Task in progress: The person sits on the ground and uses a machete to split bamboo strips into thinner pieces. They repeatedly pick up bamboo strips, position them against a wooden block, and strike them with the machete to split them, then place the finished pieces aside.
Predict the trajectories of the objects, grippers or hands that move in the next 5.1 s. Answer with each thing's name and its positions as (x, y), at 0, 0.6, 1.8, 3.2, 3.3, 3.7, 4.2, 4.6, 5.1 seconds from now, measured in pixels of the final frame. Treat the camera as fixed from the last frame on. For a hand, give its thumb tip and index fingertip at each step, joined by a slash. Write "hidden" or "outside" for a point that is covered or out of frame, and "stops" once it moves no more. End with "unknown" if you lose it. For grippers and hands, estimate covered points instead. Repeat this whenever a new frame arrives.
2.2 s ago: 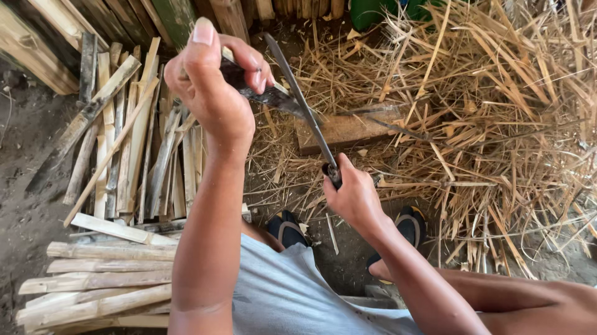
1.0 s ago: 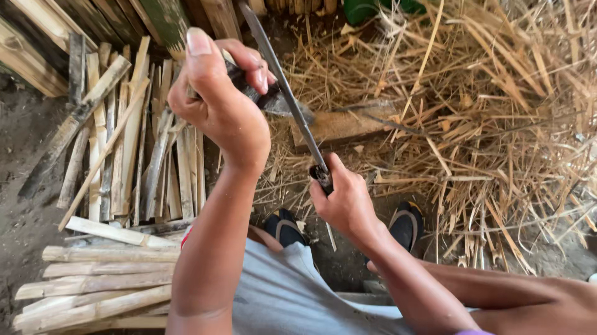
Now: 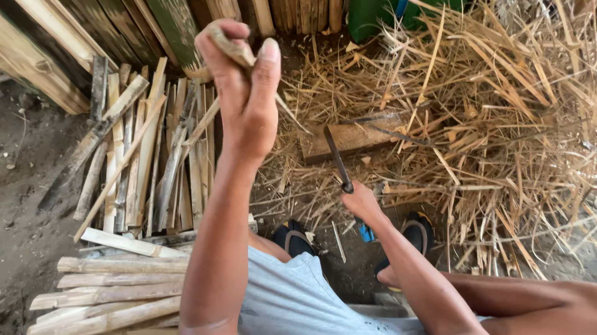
machete with blue-tipped handle: (344, 177) (309, 145) (311, 132) (331, 158) (335, 160) (340, 174) (371, 180) (360, 184) (357, 185)
bamboo strip with blackened inner face: (271, 91) (254, 82) (274, 85) (258, 76) (255, 75) (269, 74) (308, 134) (265, 90) (266, 87)
left hand: (259, 38)/(241, 35) (251, 42)/(207, 16) (275, 37)/(241, 31) outside outside (194, 39)/(210, 11) (299, 99)/(294, 89) (273, 75)/(283, 83) (276, 76)/(283, 80)
right hand: (340, 189)/(346, 188) (323, 187)/(329, 180) (323, 183)/(329, 178) (337, 181)/(340, 172) (339, 186)/(344, 175) (343, 193)/(348, 189) (366, 201)/(374, 195) (358, 206)/(364, 199) (348, 199)/(352, 200)

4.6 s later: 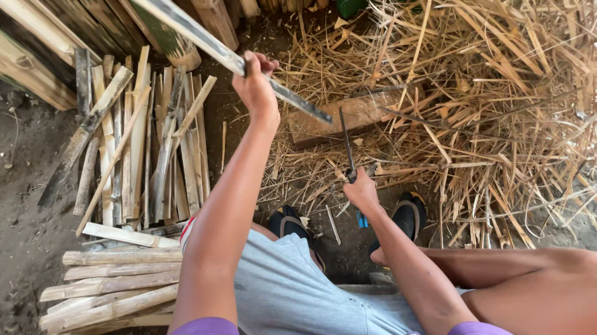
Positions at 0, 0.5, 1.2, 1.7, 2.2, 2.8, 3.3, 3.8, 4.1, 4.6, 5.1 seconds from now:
machete with blue-tipped handle: (351, 163) (347, 163) (323, 142) (309, 124) (312, 120) (304, 125) (330, 140) (304, 123) (308, 125) (328, 135) (335, 146)
bamboo strip with blackened inner face: (244, 69) (244, 66) (250, 73) (237, 69) (225, 62) (225, 54) (225, 57) (242, 74) (231, 73) (230, 68) (230, 66)
left hand: (250, 53)/(262, 61) (254, 54)/(261, 57) (256, 49)/(263, 63) (219, 40)/(233, 53) (201, 31)/(216, 44) (203, 19)/(219, 42) (200, 19)/(214, 31) (233, 45)/(236, 59) (223, 52)/(226, 67) (211, 37)/(216, 51) (201, 22)/(209, 29)
right hand: (350, 184)/(355, 177) (339, 178)/(342, 178) (324, 164)/(333, 157) (315, 160)/(321, 149) (317, 151)/(323, 143) (317, 146)/(323, 137) (328, 161)/(338, 149) (304, 142)/(313, 136) (312, 143)/(323, 130) (326, 152)/(336, 138) (334, 164)/(340, 158)

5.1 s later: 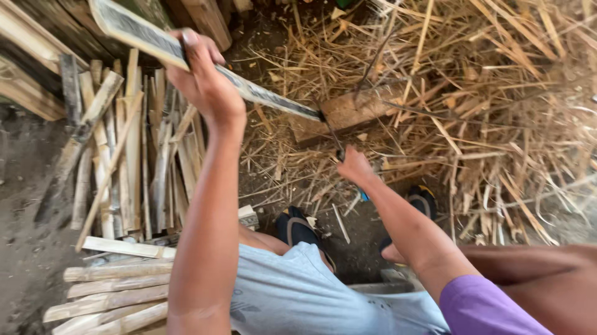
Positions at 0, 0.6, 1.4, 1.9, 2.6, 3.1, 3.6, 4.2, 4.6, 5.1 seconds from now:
machete with blue-tipped handle: (338, 146) (289, 123) (336, 144) (302, 121) (316, 125) (335, 132) (328, 106) (333, 102) stops
bamboo strip with blackened inner face: (224, 78) (239, 89) (217, 77) (236, 63) (236, 56) (223, 64) (213, 79) (164, 262) (155, 252) (155, 252)
left hand: (187, 31)/(198, 38) (206, 35)/(233, 57) (192, 29)/(204, 56) (222, 19)/(200, 16) (202, 8)/(138, 19) (165, 10)/(111, 31) (201, 64)/(194, 77) (156, 267)/(137, 283) (155, 329)/(149, 319) outside
right hand: (338, 166)/(344, 159) (308, 161)/(315, 151) (338, 161)/(346, 150) (316, 162)/(325, 157) (314, 144)/(321, 135) (330, 150)/(338, 143) (301, 129)/(304, 95) (200, 282)/(197, 264) (189, 247)/(187, 234) outside

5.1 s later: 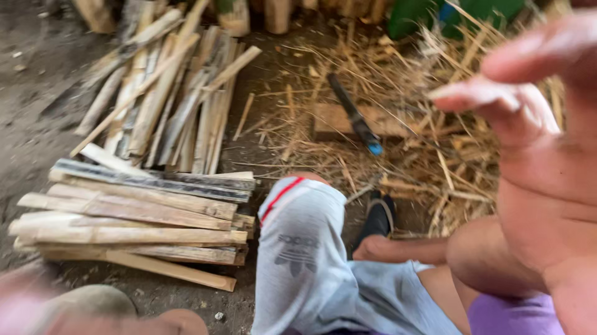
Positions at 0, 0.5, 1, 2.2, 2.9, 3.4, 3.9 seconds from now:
machete with blue-tipped handle: (355, 115) (355, 115) (355, 115) (355, 115) (355, 115) (366, 139) (392, 164)
bamboo strip with pale gray inner face: (185, 112) (185, 112) (185, 112) (185, 112) (313, 90) (361, 40) (395, 67)
left hand: (182, 209)/(178, 196) (319, 165)/(319, 144) (288, 95)/(276, 71) (189, 141)/(182, 137) (301, 122)/(295, 125) outside outside
right hand: (418, 230)/(487, 87) outside (466, 134)/outside (247, 139)/(250, 135) (317, 105)/(310, 113) (368, 151)/(374, 147) (389, 176)/(394, 175)

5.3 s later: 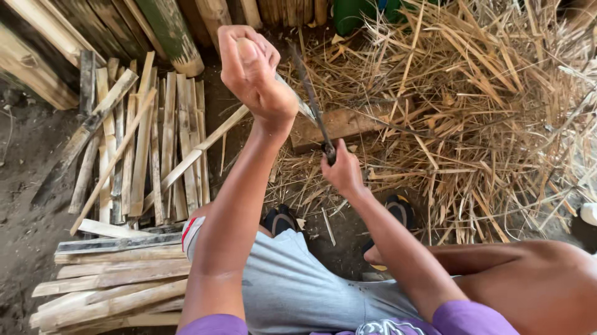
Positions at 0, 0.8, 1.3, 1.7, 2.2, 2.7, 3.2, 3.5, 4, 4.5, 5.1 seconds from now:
machete with blue-tipped handle: (318, 119) (300, 119) (292, 106) (288, 113) (320, 140) (328, 149) (329, 158) (288, 113) (305, 119) (312, 129) (287, 121)
bamboo strip with pale gray inner face: (285, 91) (281, 113) (289, 108) (277, 105) (266, 92) (251, 92) (256, 83) (293, 113) (291, 114) (272, 105) (252, 102)
left hand: (238, 45)/(257, 48) (268, 101)/(256, 100) (267, 90)/(251, 88) (253, 80)/(239, 76) (213, 61)/(221, 57) (188, 55)/(196, 53) (210, 41)/(214, 30) (280, 92)/(266, 85) (283, 98)/(265, 101) (261, 86)/(241, 85) (207, 71)/(218, 69)
right hand: (329, 160)/(335, 153) (324, 177)/(335, 171) (323, 166)/(333, 156) (321, 163)/(329, 150) (317, 158)/(325, 147) (323, 164)/(332, 149) (329, 168)/(335, 159) (328, 165)/(335, 154) (329, 163)/(338, 152) (325, 157)/(328, 145) (312, 161)/(317, 149)

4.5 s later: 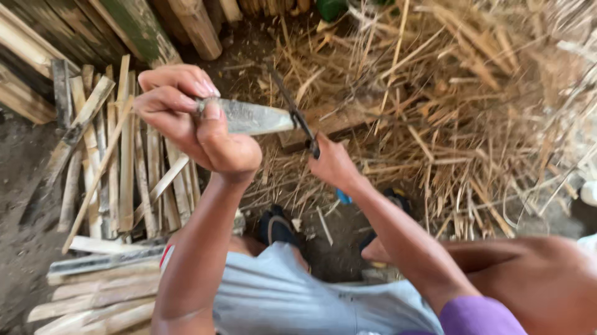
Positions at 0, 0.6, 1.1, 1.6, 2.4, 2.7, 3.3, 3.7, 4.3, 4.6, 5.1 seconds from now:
machete with blue-tipped handle: (304, 128) (275, 120) (260, 116) (322, 138) (346, 163) (282, 121) (295, 129) (295, 137) (329, 151) (347, 161) (296, 129)
bamboo strip with pale gray inner face: (244, 118) (223, 113) (221, 100) (221, 93) (250, 114) (258, 118) (229, 102) (213, 103) (229, 101) (239, 98) (249, 111)
left hand: (218, 105)/(196, 106) (163, 89)/(176, 86) (151, 83)/(168, 84) (132, 68)/(155, 72) (191, 70)/(227, 85) (197, 76)/(233, 97) (142, 65)/(174, 82) (94, 54)/(135, 75) (143, 43)/(156, 52) (189, 44)/(206, 62) (211, 71)/(221, 95)
right hand: (312, 163)/(315, 150) (300, 167)/(305, 153) (298, 159)/(303, 143) (321, 161)/(328, 154) (349, 183)/(353, 170) (309, 173)/(318, 163) (309, 168)/(313, 160) (304, 167)/(310, 157) (328, 172)/(337, 158) (346, 176)/(350, 171) (313, 183)/(321, 173)

